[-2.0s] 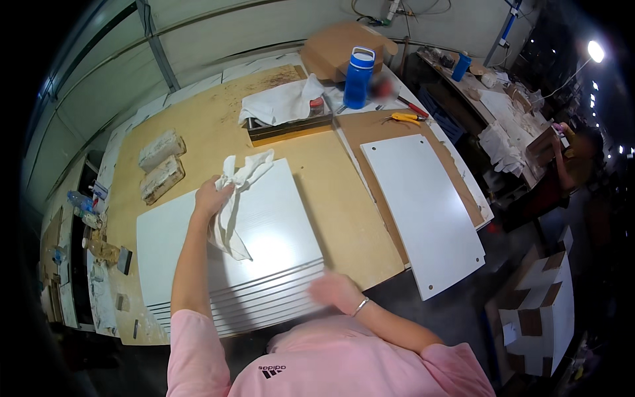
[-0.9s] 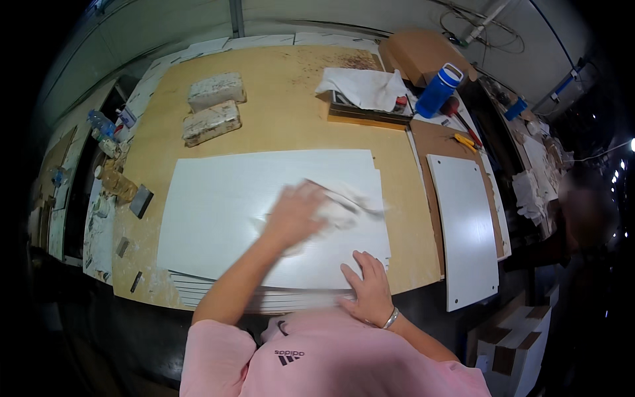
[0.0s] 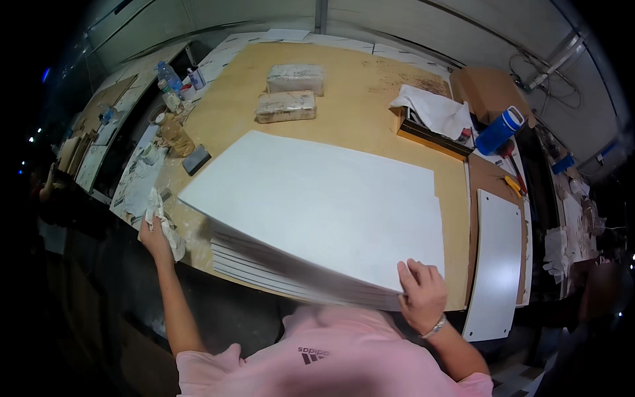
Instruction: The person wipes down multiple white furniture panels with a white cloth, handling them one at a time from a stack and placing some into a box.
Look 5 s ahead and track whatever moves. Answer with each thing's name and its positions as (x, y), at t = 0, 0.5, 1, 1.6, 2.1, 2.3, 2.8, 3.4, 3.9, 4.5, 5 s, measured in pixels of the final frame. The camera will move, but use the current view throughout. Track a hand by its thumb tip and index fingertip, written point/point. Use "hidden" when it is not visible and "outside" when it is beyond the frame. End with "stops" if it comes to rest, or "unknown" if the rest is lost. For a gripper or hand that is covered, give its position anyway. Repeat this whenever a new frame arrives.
white wiping cloth: (164, 223) (437, 247) (305, 171) (258, 146) (262, 145) (262, 145) (261, 146) (281, 170) (283, 172) (282, 175) (376, 276)
white furniture panel: (322, 206) (359, 185) (349, 207) (344, 208) (345, 208) (344, 208) (344, 209) (344, 208) (345, 209) (344, 208) (345, 197)
left hand: (156, 215)/(153, 209) (418, 295)/(433, 277) (329, 192)/(323, 172) (275, 180)/(273, 154) (279, 178)/(272, 162) (278, 177)/(272, 162) (281, 183)/(272, 165) (309, 226)/(300, 192) (308, 224)/(301, 193) (311, 226)/(302, 195) (383, 307)/(388, 299)
right hand: (408, 287)/(403, 264) (461, 198)/(462, 207) (429, 213)/(435, 225) (425, 211)/(434, 223) (424, 211)/(432, 222) (424, 210)/(433, 222) (424, 209)/(432, 220) stops

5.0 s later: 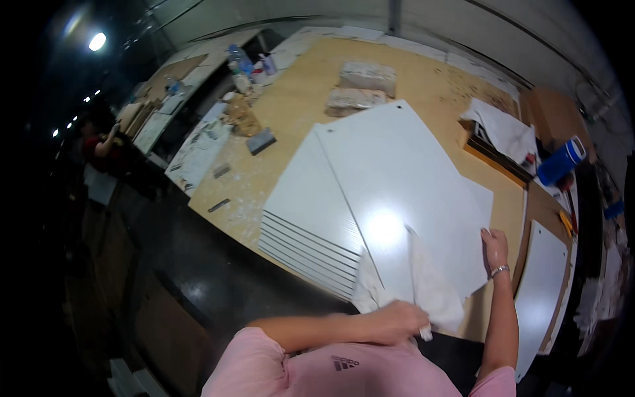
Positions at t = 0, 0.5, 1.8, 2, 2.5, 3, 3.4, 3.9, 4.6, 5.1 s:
white wiping cloth: (417, 288) (479, 288) (471, 351) (473, 352) (472, 347) (428, 192) (432, 206) (473, 242) (406, 225) (411, 207)
white furniture panel: (405, 203) (427, 200) (535, 301) (537, 306) (528, 306) (526, 304) (537, 300) stops
left hand: (414, 321)/(421, 314) (482, 300)/(487, 279) (484, 343)/(480, 339) (486, 346)/(482, 343) (484, 343)/(481, 337) (435, 167)/(433, 157) (436, 175)/(436, 165) (455, 262)/(463, 248) (402, 245)/(400, 221) (420, 248)/(420, 234)
right hand: (481, 230)/(487, 242) (495, 214)/(494, 230) (527, 344)/(519, 357) (527, 353)/(520, 365) (516, 371)/(516, 375) (513, 370)/(514, 364) (494, 387)/(497, 389) (479, 312)/(486, 305) (433, 280)/(442, 256) (438, 219)/(442, 195)

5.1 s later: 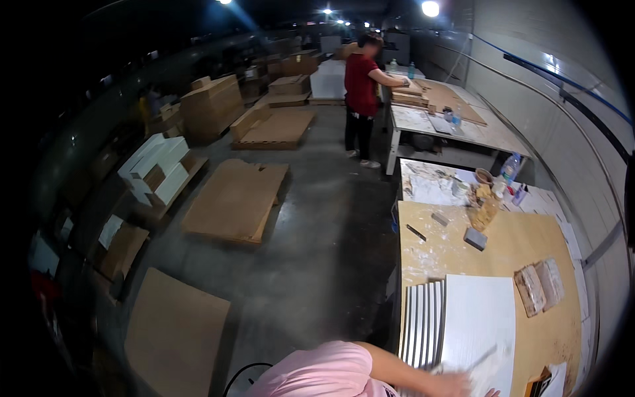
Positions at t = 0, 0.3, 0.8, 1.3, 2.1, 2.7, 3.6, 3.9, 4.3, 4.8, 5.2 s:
white wiping cloth: (481, 375) (482, 347) outside outside outside (473, 389) (459, 315) (469, 285) (463, 295) (492, 326) (505, 335)
white furniture panel: (478, 347) (478, 347) (455, 362) (457, 364) (457, 362) (462, 359) (455, 361) stops
left hand: outside/(463, 393) (493, 341)/(494, 333) outside outside outside (456, 378)/(472, 380) (438, 322)/(451, 323) (442, 300)/(460, 294) (431, 311)/(458, 303) (470, 350)/(487, 343) (487, 338)/(498, 339)
right hand: outside/(494, 389) outside outside outside outside outside outside stops

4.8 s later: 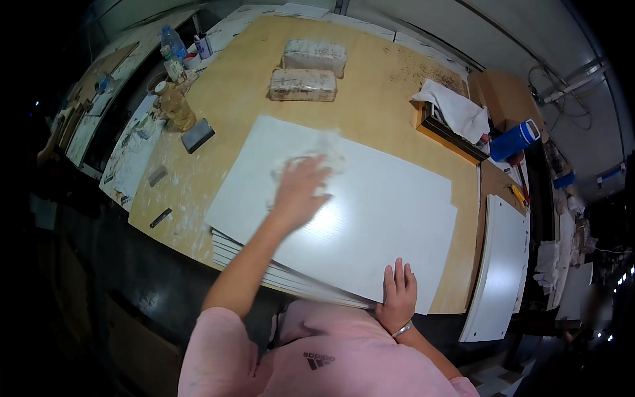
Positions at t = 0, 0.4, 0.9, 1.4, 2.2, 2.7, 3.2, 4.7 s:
white wiping cloth: (313, 164) (337, 147) (173, 202) (355, 284) (451, 259) (299, 148) (450, 291) (415, 267)
white furniture panel: (337, 216) (342, 214) (361, 212) (414, 221) (417, 238) (397, 235) (487, 262) (501, 269)
white furniture panel: hidden hidden (323, 217) (323, 217) (323, 217) (323, 217) (323, 217) (377, 231)
left hand: (329, 203)/(333, 178) (326, 171)/(337, 157) (160, 200)/(161, 183) (349, 268)/(356, 270) (445, 283)/(458, 270) (312, 150)/(300, 134) (466, 276)/(460, 280) (395, 255)/(406, 238)
right hand: (389, 297)/(389, 268) (387, 295)/(389, 269) (417, 285)/(420, 265) (486, 222)/(489, 232) (482, 258)/(477, 272) (472, 249)/(469, 264) (511, 296)/(504, 308) (406, 307)/(400, 316)

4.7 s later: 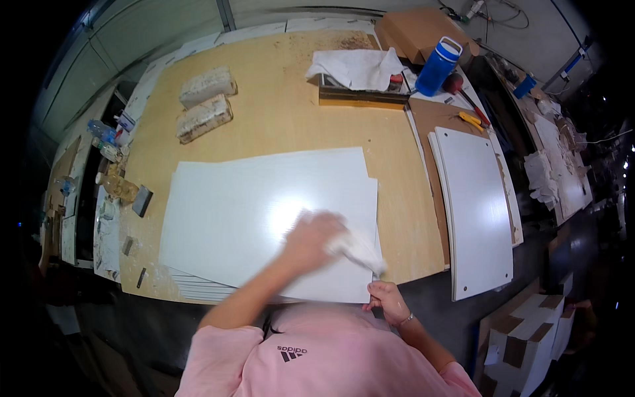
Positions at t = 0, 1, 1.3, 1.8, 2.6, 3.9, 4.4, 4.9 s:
white wiping cloth: (349, 243) (283, 235) (129, 245) (345, 215) (353, 222) (380, 279) (410, 260) (318, 174)
white furniture panel: (273, 228) (237, 234) (215, 247) (291, 196) (317, 194) (468, 233) (480, 214) (459, 180)
left hand: (323, 240)/(326, 218) (279, 250)/(280, 229) (125, 245)/(121, 241) (321, 251)/(333, 227) (359, 253)/(365, 239) (400, 261)/(397, 265) (438, 248)/(431, 246) (305, 158)/(298, 154)
right hand: (368, 285)/(366, 295) (348, 291)/(325, 270) (356, 308)/(331, 289) (366, 156)/(378, 162) (354, 185)/(361, 189) (490, 253)/(485, 262) (500, 252)/(497, 260) (401, 264)/(397, 268)

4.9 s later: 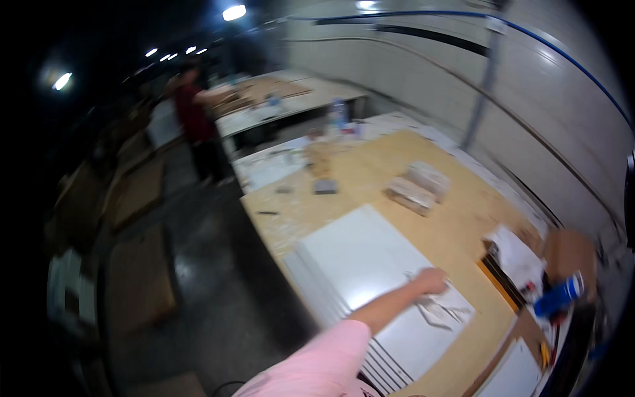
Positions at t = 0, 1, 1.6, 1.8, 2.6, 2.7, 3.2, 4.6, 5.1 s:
white wiping cloth: (439, 304) (361, 243) (382, 262) (409, 315) (303, 188) (340, 192) (394, 288) (349, 278) (318, 340)
white furniture panel: (382, 286) (382, 286) (387, 295) (371, 289) (414, 273) (425, 287) (386, 317) (377, 312) (384, 319)
left hand: (443, 287)/(441, 281) (381, 247)/(383, 245) (381, 284)/(386, 264) (396, 327)/(414, 316) (297, 186)/(298, 176) (329, 201)/(333, 189) (378, 291)/(389, 277) (329, 291)/(341, 281) (330, 329)/(335, 333)
right hand: outside (385, 340)/(393, 338) (390, 354)/(395, 347) (378, 361)/(381, 342) (467, 327)/(476, 322) (486, 315)/(493, 322) (451, 333)/(452, 345) (446, 325)/(447, 340) (448, 335)/(445, 349)

